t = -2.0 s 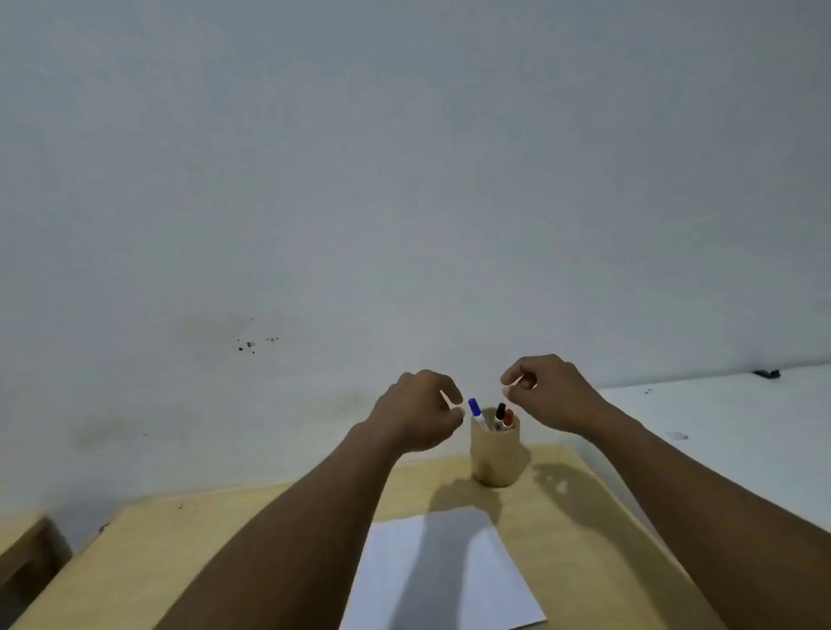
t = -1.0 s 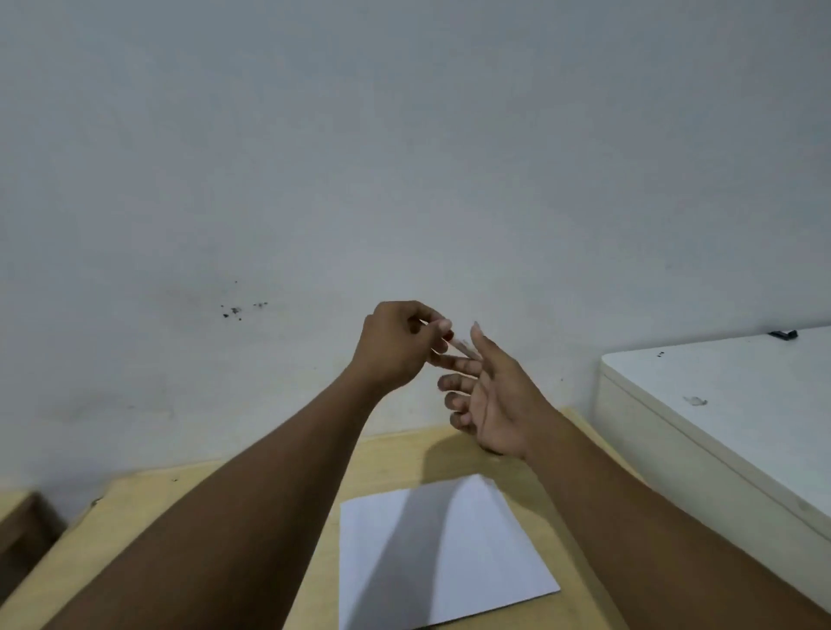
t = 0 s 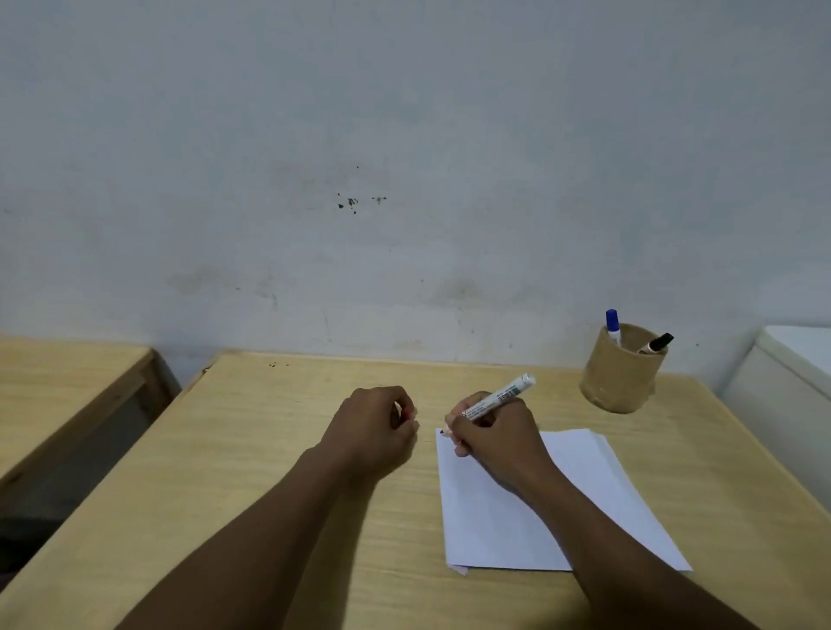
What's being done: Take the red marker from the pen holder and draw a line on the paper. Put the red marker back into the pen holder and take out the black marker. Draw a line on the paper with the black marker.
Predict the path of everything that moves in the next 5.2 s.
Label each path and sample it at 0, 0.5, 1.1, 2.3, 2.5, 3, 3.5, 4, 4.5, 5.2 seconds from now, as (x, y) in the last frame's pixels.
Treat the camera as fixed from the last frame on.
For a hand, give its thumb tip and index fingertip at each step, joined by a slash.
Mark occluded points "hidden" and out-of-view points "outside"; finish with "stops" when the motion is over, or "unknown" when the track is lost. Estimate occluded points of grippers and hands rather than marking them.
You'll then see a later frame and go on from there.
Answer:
red marker: (491, 403) (485, 407) (582, 343) (639, 323) hidden hidden hidden (652, 346) stops
black marker: (654, 346) (654, 346) (654, 346) (654, 346) (654, 346) (670, 344) (644, 291) (532, 341) (493, 400) (512, 386)
red marker cap: (401, 410) (405, 415) (460, 342) hidden hidden hidden hidden (657, 341) stops
black marker cap: (661, 342) (661, 342) (661, 342) (661, 342) (661, 342) (635, 305) (602, 260) (398, 371) (410, 424) (411, 423)
left hand: (414, 419)/(414, 417) (418, 430)/(407, 401) (454, 341)/(463, 345) (628, 291)/(621, 288) (647, 321)/(645, 302) (689, 310)/(680, 310) (601, 243)/(592, 255) (396, 360)/(390, 384) (424, 436)/(415, 426) (421, 435)/(416, 427)
right hand: (454, 419)/(453, 424) (447, 428)/(448, 433) (534, 338)/(531, 338) (710, 329)/(690, 348) (727, 343)/(708, 359) (723, 363)/(704, 369) (635, 254)/(591, 280) (501, 335)/(493, 343) (454, 413)/(458, 419) (476, 389)/(475, 400)

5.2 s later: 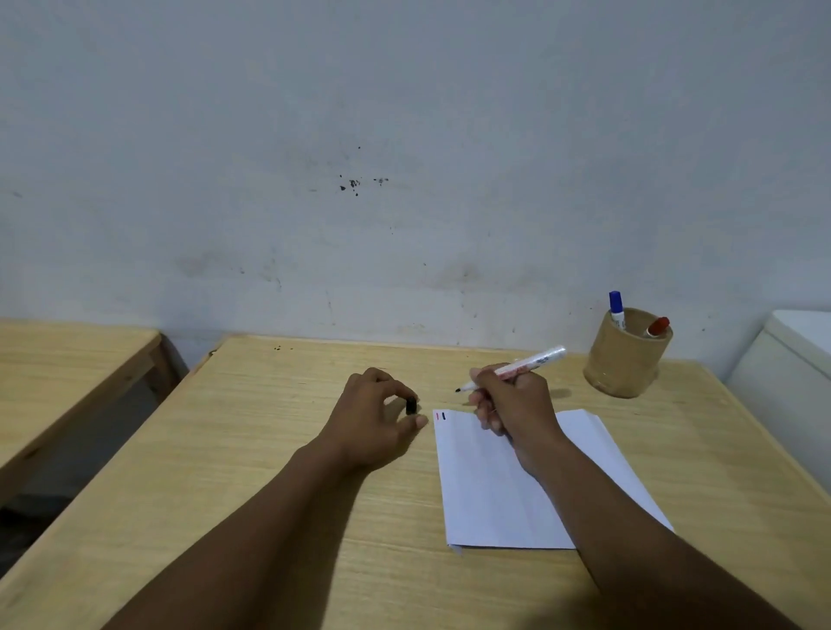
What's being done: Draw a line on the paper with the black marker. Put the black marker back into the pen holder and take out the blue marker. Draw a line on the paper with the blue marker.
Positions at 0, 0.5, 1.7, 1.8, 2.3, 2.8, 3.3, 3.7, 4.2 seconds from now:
black marker: (513, 369) (631, 297) (640, 305) (644, 313) (644, 327) stops
blue marker: (618, 314) hidden hidden hidden (623, 318) (598, 274) (533, 320) (497, 388) (489, 394)
black marker cap: (412, 405) (508, 293) (620, 268) (628, 283) (645, 323) stops
blue marker cap: (615, 301) hidden hidden hidden (621, 305) (554, 250) (384, 374) (407, 399) (406, 405)
left hand: (422, 417)/(417, 409) (509, 300)/(503, 297) (633, 270)/(626, 270) (640, 290)/(634, 282) (612, 303)/(619, 295) (547, 233)/(540, 252) (379, 362)/(372, 374) (411, 406)/(415, 413) (419, 414)/(413, 397)
right hand: (477, 373)/(475, 383) (592, 292)/(589, 295) (745, 272)/(721, 305) (737, 284)/(716, 313) (700, 301)/(685, 321) (569, 244)/(525, 276) (497, 322)/(484, 329) (458, 406)/(459, 409) (455, 416)/(455, 419)

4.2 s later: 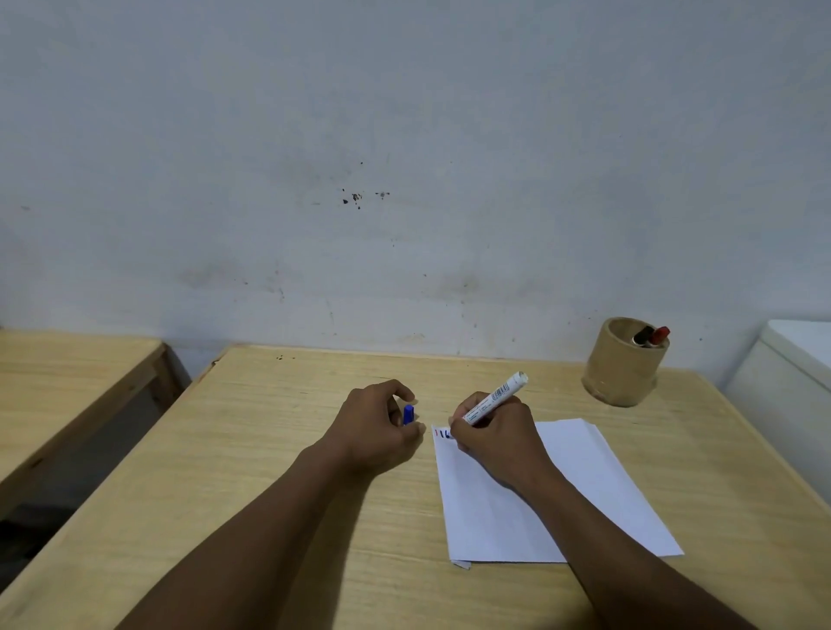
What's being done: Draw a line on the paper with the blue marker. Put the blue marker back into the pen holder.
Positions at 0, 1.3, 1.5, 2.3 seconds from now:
blue marker: (490, 403) (625, 310) (604, 281) (623, 325)
blue marker cap: (408, 414) (563, 305) (556, 267) (620, 298)
left hand: (420, 423)/(414, 406) (563, 305)/(564, 308) (568, 271)/(560, 273) (624, 307)/(621, 304)
right hand: (456, 425)/(456, 428) (577, 284)/(565, 308) (649, 271)/(614, 315) (700, 264)/(681, 293)

